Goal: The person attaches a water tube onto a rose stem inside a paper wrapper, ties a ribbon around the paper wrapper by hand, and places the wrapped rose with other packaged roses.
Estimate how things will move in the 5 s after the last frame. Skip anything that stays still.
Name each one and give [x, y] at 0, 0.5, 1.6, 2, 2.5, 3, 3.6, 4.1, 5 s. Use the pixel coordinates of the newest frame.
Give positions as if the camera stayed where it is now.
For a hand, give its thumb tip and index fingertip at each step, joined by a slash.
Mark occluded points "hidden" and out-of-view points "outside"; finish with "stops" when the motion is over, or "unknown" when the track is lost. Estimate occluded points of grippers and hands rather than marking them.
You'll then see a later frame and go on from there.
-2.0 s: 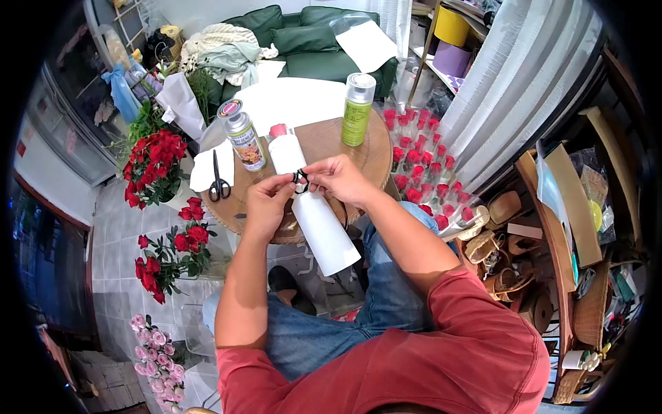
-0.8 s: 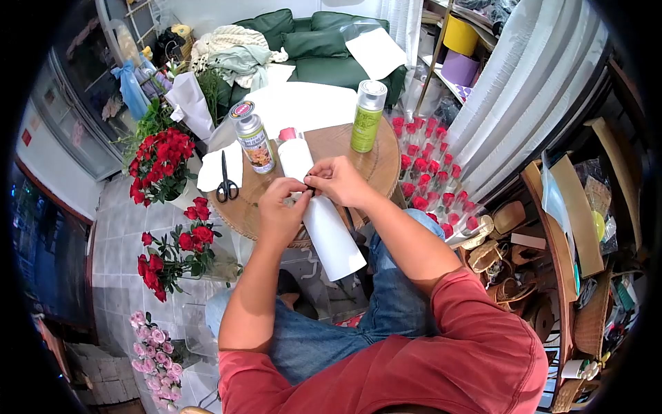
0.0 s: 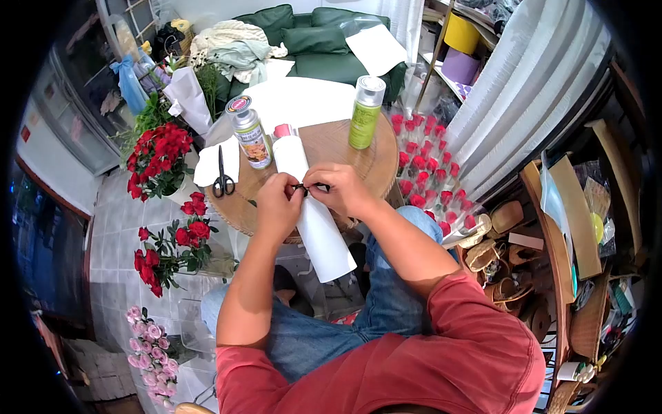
left hand: [298, 190]/[295, 184] [277, 196]/[279, 198] [274, 201]/[274, 199] [265, 206]/[267, 210] [278, 213]/[268, 193] [281, 204]/[279, 201] [284, 194]/[281, 202] [288, 205]/[284, 211] [283, 203]/[279, 202]
right hand: [312, 189]/[309, 184] [320, 192]/[318, 188] [323, 189]/[333, 184] [320, 186]/[327, 193] [326, 178]/[325, 179] stops

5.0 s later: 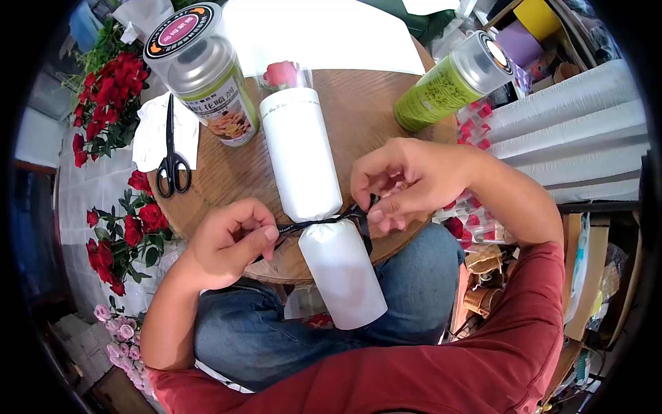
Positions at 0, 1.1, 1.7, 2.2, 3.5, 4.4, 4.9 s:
black ribbon: [323, 220] [319, 219] [325, 214] [316, 184] [328, 203] stops
left hand: [278, 240]/[271, 235] [278, 237]/[265, 248] [274, 231]/[258, 250] [256, 244]/[242, 211] [281, 292]/[274, 289] [302, 218]/[294, 198] [300, 213]/[297, 202]
right hand: [369, 215]/[366, 207] [364, 211]/[389, 212] [370, 204]/[392, 204] [366, 213]/[377, 210] [364, 172]/[367, 183] [381, 179]/[378, 173] [387, 172]/[386, 173]

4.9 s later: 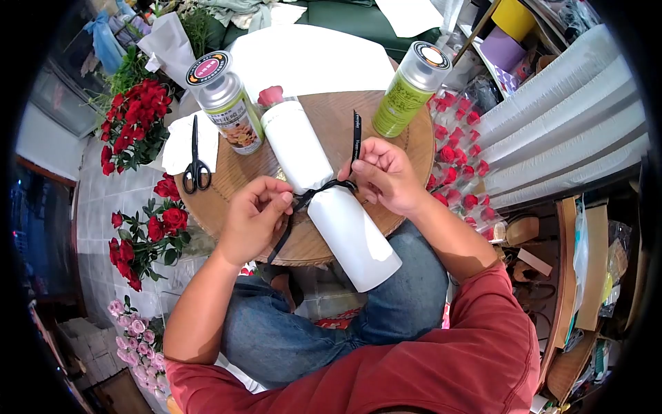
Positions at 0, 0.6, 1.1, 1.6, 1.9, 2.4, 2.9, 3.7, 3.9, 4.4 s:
red rose in white paper wrapper: [318, 183] [318, 183] [318, 183] [318, 183] [318, 183] [318, 183] [318, 183] [318, 183] [318, 183] [355, 199]
black ribbon: [314, 191] [316, 190] [315, 191] [317, 193] [318, 193] [319, 195] [328, 198] [328, 229] [322, 224] [362, 305]
left hand: [291, 197]/[290, 191] [289, 196]/[293, 190] [286, 195]/[283, 188] [292, 206]/[288, 200] [284, 204]/[282, 189] [297, 237]/[277, 206] [337, 240]/[336, 228] [325, 221]/[325, 234] [321, 227]/[322, 234] [360, 338]/[353, 339]
right hand: [355, 162]/[354, 163] [356, 163]/[356, 164] [357, 160]/[354, 161] [369, 159]/[362, 148] [358, 194]/[344, 159] [365, 208]/[358, 206] [360, 210]/[362, 188] [334, 242]/[335, 239] [352, 200]/[351, 198] [374, 311]/[335, 225]

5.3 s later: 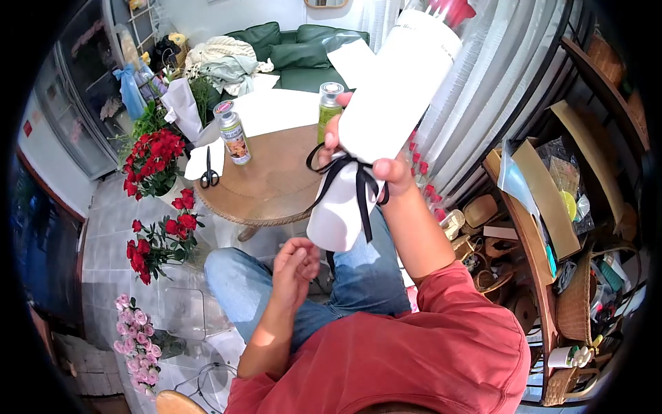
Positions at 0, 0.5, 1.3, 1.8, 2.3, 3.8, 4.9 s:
red rose in white paper wrapper: [372, 129] [351, 148] [379, 155] [366, 160] [351, 168] [348, 173] [398, 161]
black ribbon: [349, 162] [323, 182] [344, 186] [329, 201] [315, 214] [314, 235] [426, 231]
left hand: [306, 254]/[310, 246] [295, 246]/[299, 238] [298, 259]/[298, 248] [291, 260]/[293, 247] [283, 263]/[292, 246] [298, 265]/[300, 256] [498, 50]/[487, 33]
right hand: [377, 168]/[334, 97] [339, 187]/[316, 115] [370, 194]/[327, 110] [351, 213]/[307, 139] [336, 241]/[294, 150] [316, 241]/[294, 179] [426, 241]/[397, 191]

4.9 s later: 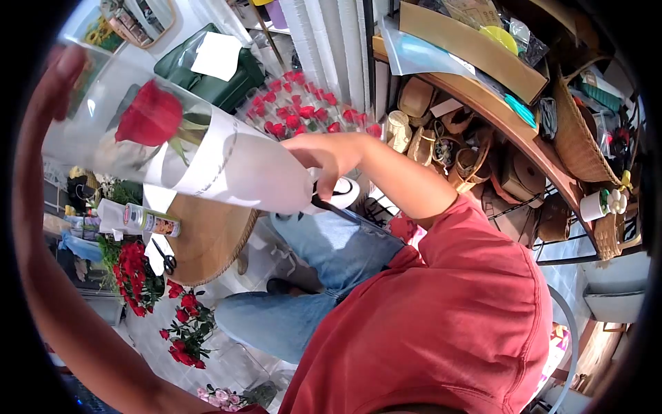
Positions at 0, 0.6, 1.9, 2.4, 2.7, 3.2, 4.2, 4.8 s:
red rose in white paper wrapper: [233, 166] [249, 172] [261, 191] [260, 205] [240, 169] [225, 150] [245, 156] [234, 186]
black ribbon: [320, 202] [286, 201] [283, 194] [282, 193] [280, 195] [264, 181] [278, 184] [278, 202]
left hand: [78, 67]/[63, 76] [181, 35]/[164, 53] [290, 186]/[294, 167] [295, 259]/[299, 211] [154, 46]/[153, 51] [132, 22]/[133, 31] [135, 40]/[140, 39] [91, 96]/[103, 82]
right hand: [323, 216]/[263, 186] [283, 228]/[277, 181] [269, 222]/[269, 195] [269, 222]/[268, 199] [271, 222]/[272, 181] [284, 210]/[290, 168] [263, 203]/[277, 167] [271, 228]/[268, 194]

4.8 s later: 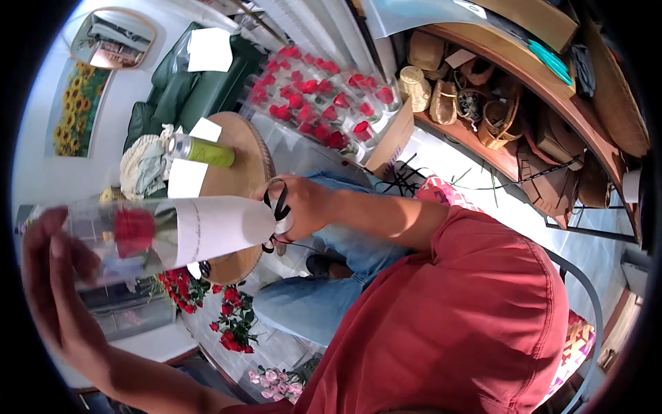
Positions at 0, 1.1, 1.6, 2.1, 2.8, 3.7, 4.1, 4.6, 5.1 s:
red rose in white paper wrapper: [212, 228] [231, 237] [230, 239] [232, 235] [217, 275] [218, 276] [203, 241] [199, 138] [242, 61]
black ribbon: [277, 210] [277, 199] [277, 196] [279, 198] [291, 252] [283, 264] [260, 229] [251, 145] [280, 74]
left hand: [57, 242]/[61, 211] [167, 355]/[147, 317] [183, 360]/[145, 329] [183, 361]/[127, 326] [92, 351]/[83, 335] [62, 325]/[71, 321] [43, 239]/[56, 265] [53, 87]/[52, 116] outside/[153, 20]
right hand: [277, 237]/[264, 206] [275, 230]/[259, 202] [272, 226]/[256, 200] [275, 229]/[259, 201] [301, 272]/[255, 233] [304, 265]/[274, 236] [315, 235]/[288, 196] [387, 145]/[385, 134] [346, 163]/[341, 145]

